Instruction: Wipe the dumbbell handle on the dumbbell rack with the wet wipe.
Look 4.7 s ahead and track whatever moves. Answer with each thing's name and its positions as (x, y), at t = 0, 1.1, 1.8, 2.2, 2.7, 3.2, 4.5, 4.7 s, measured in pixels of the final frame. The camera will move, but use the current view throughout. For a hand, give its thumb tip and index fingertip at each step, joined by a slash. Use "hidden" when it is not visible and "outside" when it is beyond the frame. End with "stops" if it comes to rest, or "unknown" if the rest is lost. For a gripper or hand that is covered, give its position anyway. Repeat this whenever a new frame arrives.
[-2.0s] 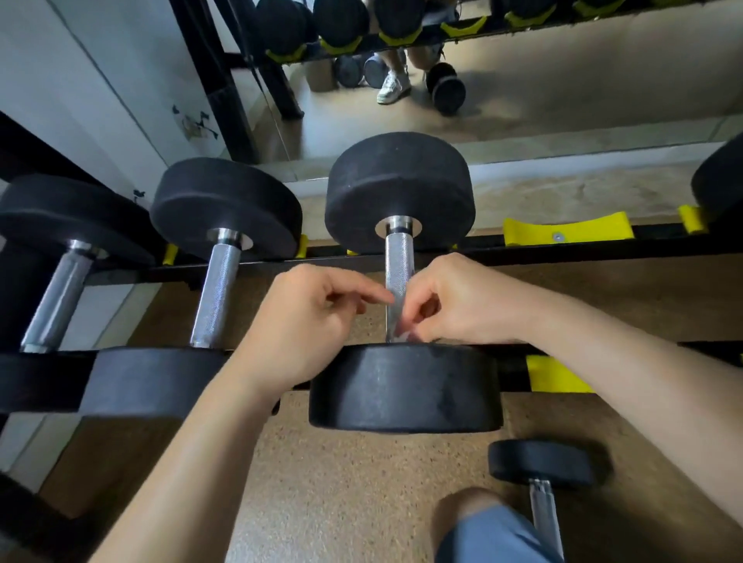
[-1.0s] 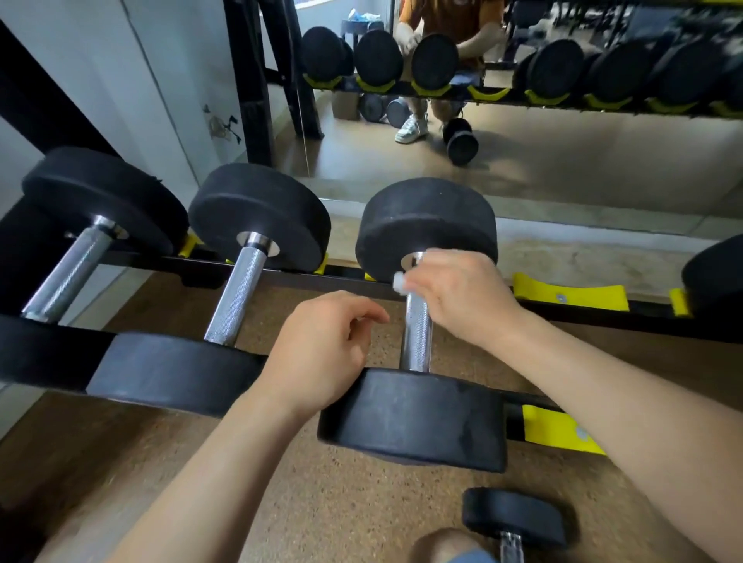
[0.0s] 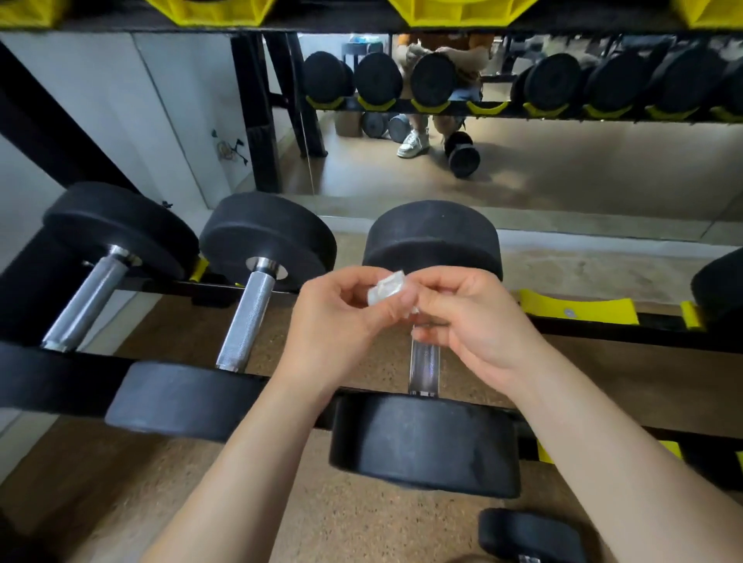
white wet wipe: (387, 288) (271, 322) (219, 289) (229, 295) (225, 347) (221, 313) (221, 360) (222, 334)
left hand: (419, 294)/(408, 281) (254, 300)/(272, 303) (216, 291)/(206, 291) (223, 310)/(223, 306) (223, 353)/(214, 340) (123, 358)/(173, 319) (149, 350)/(185, 323) (150, 337)/(185, 321)
right hand: (405, 289)/(391, 286) (258, 352)/(231, 287) (212, 271)/(229, 276) (224, 282)/(213, 282) (219, 358)/(217, 342) (218, 324)/(211, 308) (208, 344)/(220, 357) (218, 324)/(228, 335)

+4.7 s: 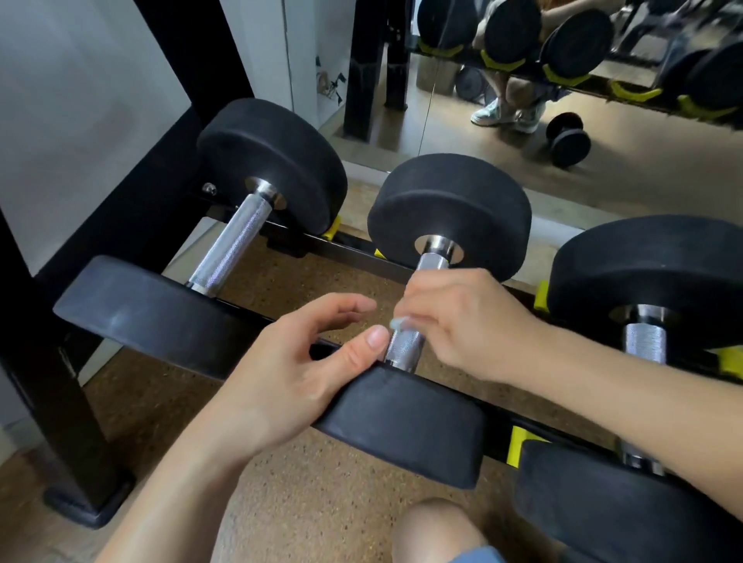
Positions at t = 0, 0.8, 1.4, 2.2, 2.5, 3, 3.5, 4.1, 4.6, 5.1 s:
white wet wipe: (401, 324) (423, 293) (440, 270) (441, 316) (446, 316) (454, 316) (430, 249) (431, 262) (427, 334) (410, 344)
left hand: (382, 333)/(381, 306) (375, 300)/(392, 295) (451, 278)/(445, 262) (458, 300)/(442, 300) (428, 332)/(424, 335) (446, 314)/(423, 320) (431, 247)/(425, 243) (428, 264)/(413, 273) (419, 332)/(430, 331) (422, 398)/(337, 290)
right hand: (403, 312)/(403, 326) (423, 333)/(417, 333) (459, 298)/(430, 268) (480, 296)/(447, 285) (481, 321)/(447, 318) (460, 325)/(442, 310) (500, 272)/(471, 253) (451, 304)/(435, 266) (422, 329)/(412, 298) (408, 325)/(400, 338)

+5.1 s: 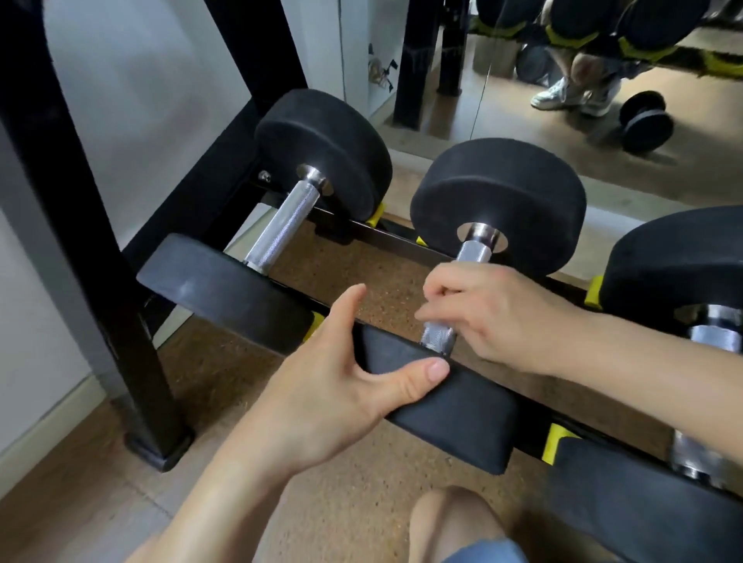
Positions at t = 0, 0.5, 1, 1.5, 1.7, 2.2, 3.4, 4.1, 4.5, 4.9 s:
white wet wipe: (443, 330) (426, 339) (446, 295) (464, 252) (486, 254) (485, 244) (480, 288) (444, 315) (435, 318) (425, 322)
left hand: (447, 376)/(375, 273) (448, 365)/(367, 272) (455, 372)/(429, 293) (469, 271)/(476, 245) (496, 245)/(478, 243) (489, 226)/(489, 228) (489, 277)/(487, 277) (436, 321)/(427, 317) (432, 288)/(452, 272) (410, 287)/(429, 276)
right hand: (442, 311)/(434, 323) (444, 324)/(426, 336) (466, 283)/(448, 294) (492, 250)/(474, 249) (496, 255)/(488, 246) (502, 252)/(487, 247) (489, 287)/(487, 296) (438, 318)/(426, 308) (460, 313)/(452, 315) (447, 332)/(436, 342)

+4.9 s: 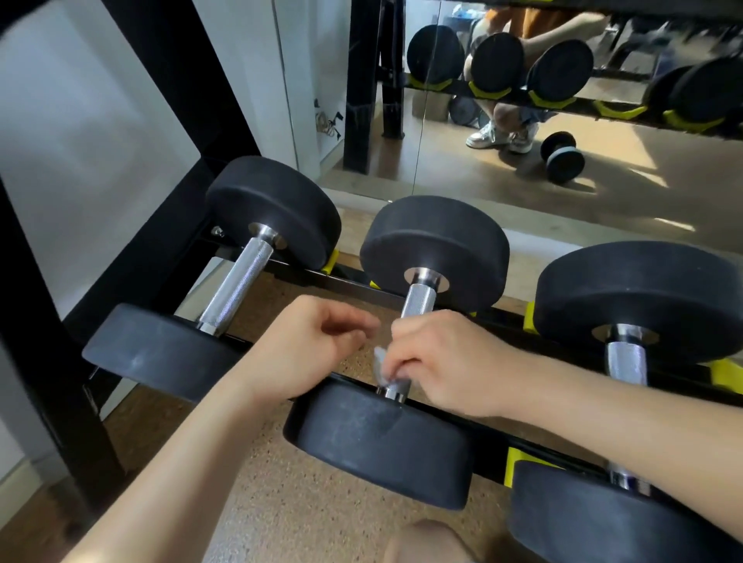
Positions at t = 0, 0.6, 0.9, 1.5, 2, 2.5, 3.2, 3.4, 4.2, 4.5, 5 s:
white wet wipe: (382, 364) (341, 286) (360, 270) (324, 288) (306, 278) (302, 296) (258, 297) (231, 286) (233, 269) (239, 259) (222, 269)
left hand: (365, 333)/(381, 321) (340, 297)/(308, 300) (322, 286)/(313, 297) (308, 274)/(286, 250) (308, 290)/(312, 274) (293, 334)/(292, 325) (257, 328)/(269, 269) (244, 301)/(243, 247) (219, 341)/(169, 282) (215, 338)/(174, 291) (213, 267)/(219, 263)
right hand: (403, 372)/(393, 384) (375, 262)/(365, 259) (396, 251)/(382, 240) (315, 283)/(310, 277) (323, 260)/(320, 249) (302, 271)/(294, 252) (272, 249)/(272, 245) (232, 267)/(215, 278) (245, 268)/(241, 264) (264, 271)/(254, 264) (226, 266)/(223, 264)

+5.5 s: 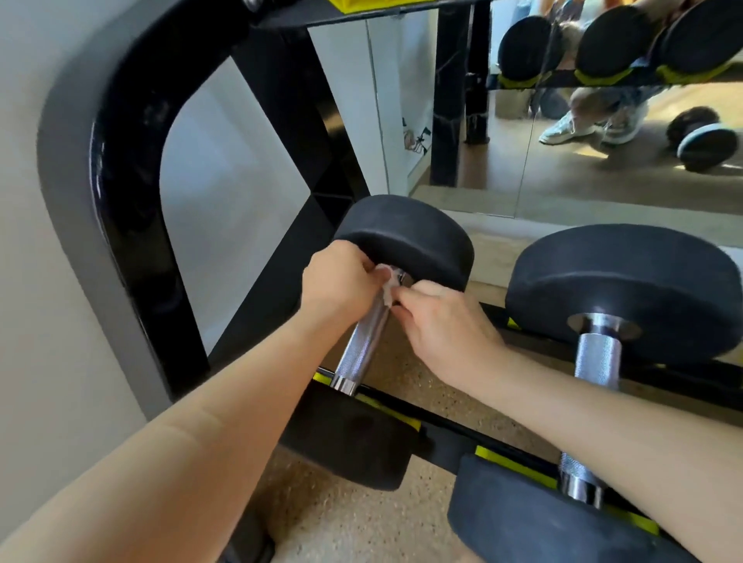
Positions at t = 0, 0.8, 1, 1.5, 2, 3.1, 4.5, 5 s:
white wet wipe: (389, 284) (393, 286) (393, 287) (395, 282) (386, 300) (341, 333) (380, 299) (385, 280)
left hand: (381, 262)/(375, 277) (382, 287)/(381, 286) (392, 270)/(392, 289) (380, 277)/(378, 295) (365, 287)/(375, 289) (364, 388)/(295, 316) (376, 303)/(380, 304) (370, 262)/(369, 273)
right hand: (395, 308)/(388, 297) (402, 300)/(396, 301) (401, 290)/(396, 313) (395, 279)/(392, 301) (384, 295)/(378, 273) (363, 333)/(347, 338) (390, 290)/(383, 293) (396, 291)/(393, 283)

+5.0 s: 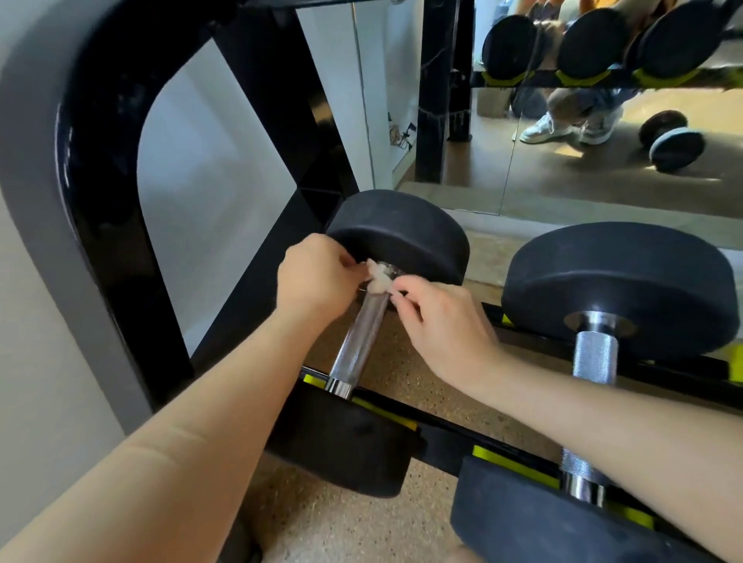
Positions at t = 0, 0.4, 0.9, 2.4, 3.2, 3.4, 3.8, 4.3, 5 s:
white wet wipe: (380, 279) (397, 273) hidden (321, 377) (361, 277) (385, 275) (388, 292) (381, 299) (346, 317)
left hand: (363, 260)/(362, 271) (402, 266)/(368, 284) (387, 287)/(387, 280) (285, 345)/(325, 332) (334, 318)/(348, 305) (373, 275)/(386, 274) (383, 291)/(398, 279) (339, 305)/(370, 292) (340, 325)/(332, 347)
right hand: (392, 290)/(387, 281) (400, 285)/(402, 299) (408, 291)/(386, 301) (345, 381)/(345, 389) (387, 290)/(381, 298) (392, 288)/(393, 291) (386, 306)/(385, 302) (395, 299)/(394, 305) (344, 303)/(352, 312)

